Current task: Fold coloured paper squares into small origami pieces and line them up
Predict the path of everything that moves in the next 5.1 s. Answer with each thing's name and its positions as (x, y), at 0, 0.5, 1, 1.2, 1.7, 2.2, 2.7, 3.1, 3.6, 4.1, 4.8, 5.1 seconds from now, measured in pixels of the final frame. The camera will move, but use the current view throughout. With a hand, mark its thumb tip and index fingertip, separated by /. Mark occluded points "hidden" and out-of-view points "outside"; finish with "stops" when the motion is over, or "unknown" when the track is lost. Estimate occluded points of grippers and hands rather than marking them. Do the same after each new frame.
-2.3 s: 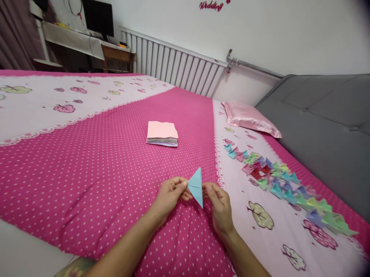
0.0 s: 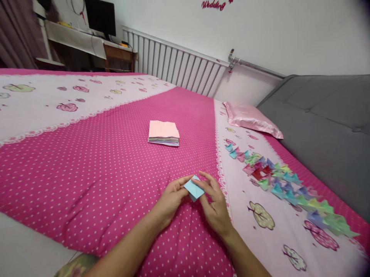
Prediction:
light blue origami paper: (194, 189) (193, 185) (198, 192) (199, 194) (203, 196) (204, 196) (202, 194) (200, 188) (197, 193) (193, 197) (191, 190) (188, 190)
left hand: (197, 187)/(201, 177) (199, 190)/(201, 180) (203, 195)/(200, 194) (204, 196)/(198, 197) (206, 203)/(202, 211) (207, 204)/(203, 216) (206, 202)/(202, 213) (205, 196)/(200, 210) (200, 189)/(201, 191) (195, 185)/(195, 189) (192, 181)/(191, 189) (190, 180)/(188, 189)
right hand: (202, 192)/(193, 179) (197, 195)/(190, 177) (197, 190)/(198, 189) (198, 190)/(199, 192) (206, 184)/(205, 192) (208, 184)/(209, 194) (208, 183)/(206, 192) (201, 187)/(198, 191) (196, 191)/(193, 192) (193, 195)/(190, 194) (192, 199)/(193, 179) (196, 202)/(192, 188)

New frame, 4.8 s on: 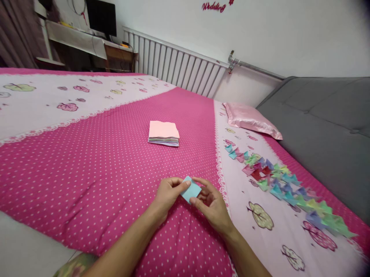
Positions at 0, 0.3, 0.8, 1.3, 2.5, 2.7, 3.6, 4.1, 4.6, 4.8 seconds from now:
light blue origami paper: (191, 190) (188, 190) (188, 191) (189, 193) (196, 192) (199, 192) (197, 191) (193, 195) (197, 184) (200, 188)
left hand: (192, 181)/(191, 189) (190, 180)/(188, 189) (190, 181)/(188, 191) (192, 182)/(188, 192) (198, 188)/(201, 197) (197, 187)/(203, 197) (195, 182)/(203, 192) (198, 188)/(195, 189) (194, 184)/(191, 184) (200, 192)/(197, 189)
right hand: (192, 198)/(192, 179) (196, 202)/(192, 187) (193, 199)/(191, 189) (194, 199)/(188, 192) (200, 189)/(199, 190) (201, 188)/(208, 188) (202, 187)/(204, 179) (199, 190)/(196, 185) (201, 187)/(198, 187) (206, 184)/(200, 185)

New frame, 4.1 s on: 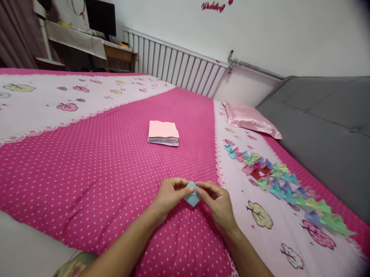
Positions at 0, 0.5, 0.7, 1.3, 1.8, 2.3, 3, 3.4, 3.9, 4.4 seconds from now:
light blue origami paper: (193, 195) (196, 184) (199, 187) (194, 185) (194, 183) (193, 191) (198, 185) (197, 189) (198, 188) (202, 196)
left hand: (197, 188)/(195, 189) (194, 184)/(190, 184) (199, 191)/(196, 188) (198, 190)/(195, 189) (197, 189)/(193, 180) (194, 183)/(194, 192) (197, 188)/(197, 194) (195, 185)/(196, 191) (195, 185)/(195, 191) (199, 189)/(204, 192)
right hand: (198, 190)/(196, 184) (200, 186)/(197, 186) (205, 183)/(200, 185) (200, 189)/(196, 184) (198, 189)/(194, 186) (195, 191)/(194, 193) (200, 186)/(198, 187) (202, 185)/(197, 187) (200, 187)/(195, 183) (203, 193)/(196, 188)

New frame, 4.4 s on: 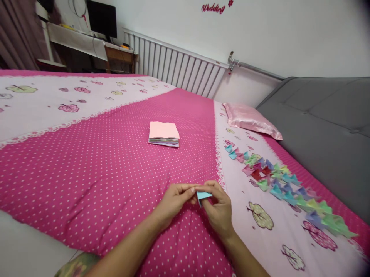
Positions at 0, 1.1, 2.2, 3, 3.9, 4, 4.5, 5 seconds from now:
light blue origami paper: (202, 196) (193, 187) (200, 194) (193, 186) stops
left hand: (199, 189)/(204, 192) (199, 190)/(195, 180) (204, 196)/(199, 205) (196, 189)/(196, 183) (194, 194)/(198, 189) (193, 193)/(197, 188) (192, 194)/(196, 190) (191, 194)/(196, 192)
right hand: (203, 194)/(196, 188) (200, 193)/(196, 176) (205, 185)/(206, 199) (199, 191)/(196, 186) (200, 192)/(196, 189) (199, 192)/(196, 190) (199, 192)/(196, 192) (199, 192)/(196, 193)

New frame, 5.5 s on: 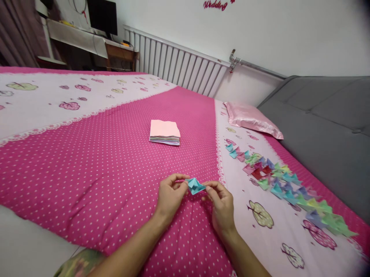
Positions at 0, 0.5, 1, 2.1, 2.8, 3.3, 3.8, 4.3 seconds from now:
left hand: (189, 181)/(190, 179) (188, 183)/(189, 180) (187, 183)/(188, 179) (192, 178)/(189, 182) (193, 187)/(194, 188) (192, 191)/(188, 194) (191, 189)/(188, 188) (196, 193)/(198, 177)
right hand: (207, 186)/(205, 186) (207, 189)/(203, 183) (197, 196)/(192, 190) (203, 192)/(195, 186) (204, 193)/(195, 189) (200, 194)/(190, 190) (196, 197)/(194, 187) (201, 192)/(195, 186)

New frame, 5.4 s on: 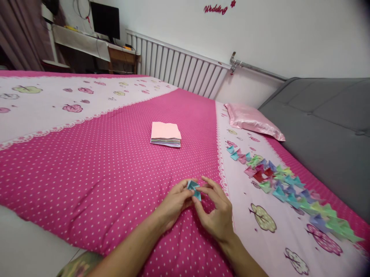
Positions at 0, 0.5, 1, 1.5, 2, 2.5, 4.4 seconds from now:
light blue origami paper: (194, 189) (194, 192) (184, 183) (187, 182) (196, 175) (293, 206) hidden
left hand: (198, 191)/(199, 183) (193, 185)/(199, 182) (180, 170)/(189, 174) (182, 170)/(192, 173) (181, 164)/(182, 165) (185, 175)/(183, 171) (174, 186)/(176, 182)
right hand: (198, 198)/(196, 188) (194, 199)/(196, 188) (198, 194)/(194, 190) (194, 193)/(193, 191) (202, 187)/(199, 187) (308, 219)/(300, 218) (222, 175)/(220, 165)

